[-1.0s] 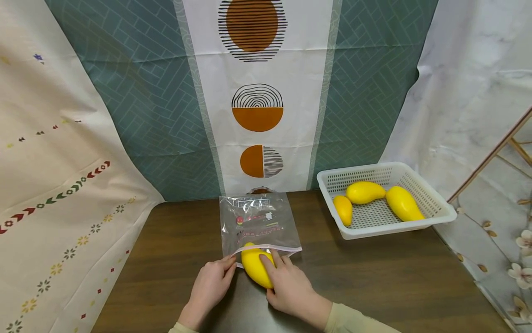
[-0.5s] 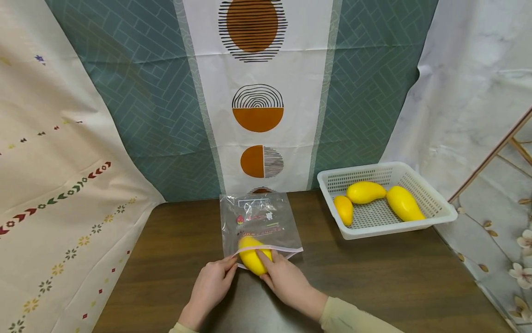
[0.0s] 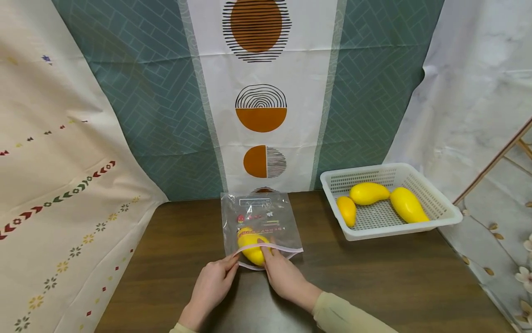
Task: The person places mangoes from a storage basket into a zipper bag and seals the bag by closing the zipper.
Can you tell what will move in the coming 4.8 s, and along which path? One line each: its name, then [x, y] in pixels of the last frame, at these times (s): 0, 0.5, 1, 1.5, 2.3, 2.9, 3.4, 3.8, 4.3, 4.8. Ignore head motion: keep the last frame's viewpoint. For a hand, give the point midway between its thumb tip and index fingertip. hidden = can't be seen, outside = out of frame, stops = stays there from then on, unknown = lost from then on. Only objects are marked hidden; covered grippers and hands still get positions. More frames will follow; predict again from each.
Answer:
yellow mango: [254, 247] [249, 239] [245, 233] [241, 229] [237, 226] [236, 220] [230, 221] [229, 220] [225, 221] [224, 220]
clear zipper bag with pink print: [259, 227] [256, 226] [255, 226] [253, 227] stops
right hand: [258, 252] [253, 247] [249, 242] [251, 243] [246, 236] [248, 233] [243, 233] [242, 234] [239, 234] [237, 228]

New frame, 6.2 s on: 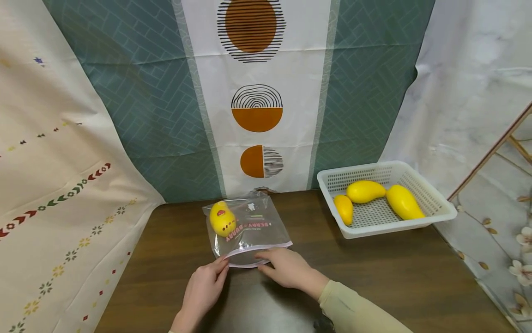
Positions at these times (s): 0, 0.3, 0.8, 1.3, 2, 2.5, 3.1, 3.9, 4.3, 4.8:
left hand: [227, 264] [226, 265] [225, 265] [223, 266] [216, 268] [209, 269] stops
right hand: [254, 263] [265, 258] [279, 249] [297, 237] [326, 216] [343, 204] [353, 204] [345, 205] stops

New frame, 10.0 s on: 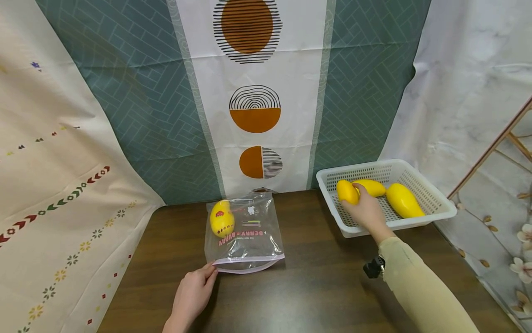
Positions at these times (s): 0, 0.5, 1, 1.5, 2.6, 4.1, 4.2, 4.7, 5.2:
small orange-yellow mango: [347, 194] [353, 194] [352, 196] [350, 199] [346, 200] [332, 206] [331, 207] [327, 209] [320, 213]
right hand: [348, 193] [353, 191] [353, 192] [351, 195] [346, 197] [332, 204] [331, 205] [327, 207] [319, 212]

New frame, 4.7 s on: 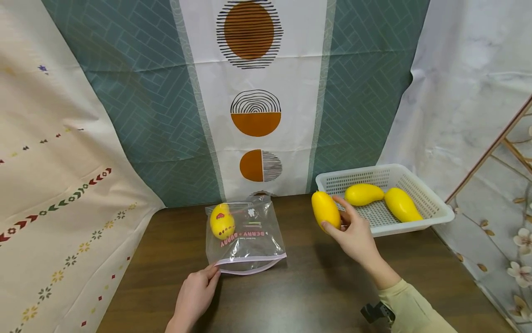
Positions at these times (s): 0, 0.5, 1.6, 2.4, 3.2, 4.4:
small orange-yellow mango: [326, 212] [320, 216] [308, 228] [292, 245] [271, 277] [257, 278]
right hand: [326, 210] [318, 215] [305, 227] [288, 244] [265, 278] [252, 278]

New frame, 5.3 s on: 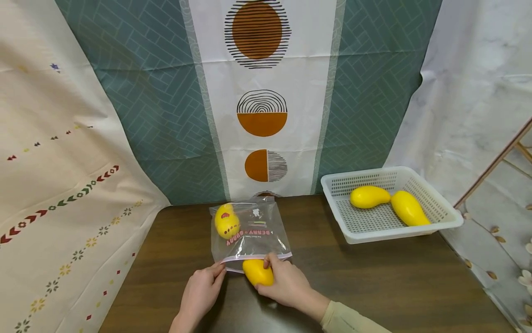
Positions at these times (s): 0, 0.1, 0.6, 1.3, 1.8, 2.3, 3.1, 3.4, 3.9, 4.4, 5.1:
small orange-yellow mango: [259, 274] [259, 274] [257, 274] [250, 266] [249, 242] [249, 234] [248, 222] [247, 220] stops
right hand: [258, 279] [257, 280] [253, 275] [246, 269] [247, 247] unknown

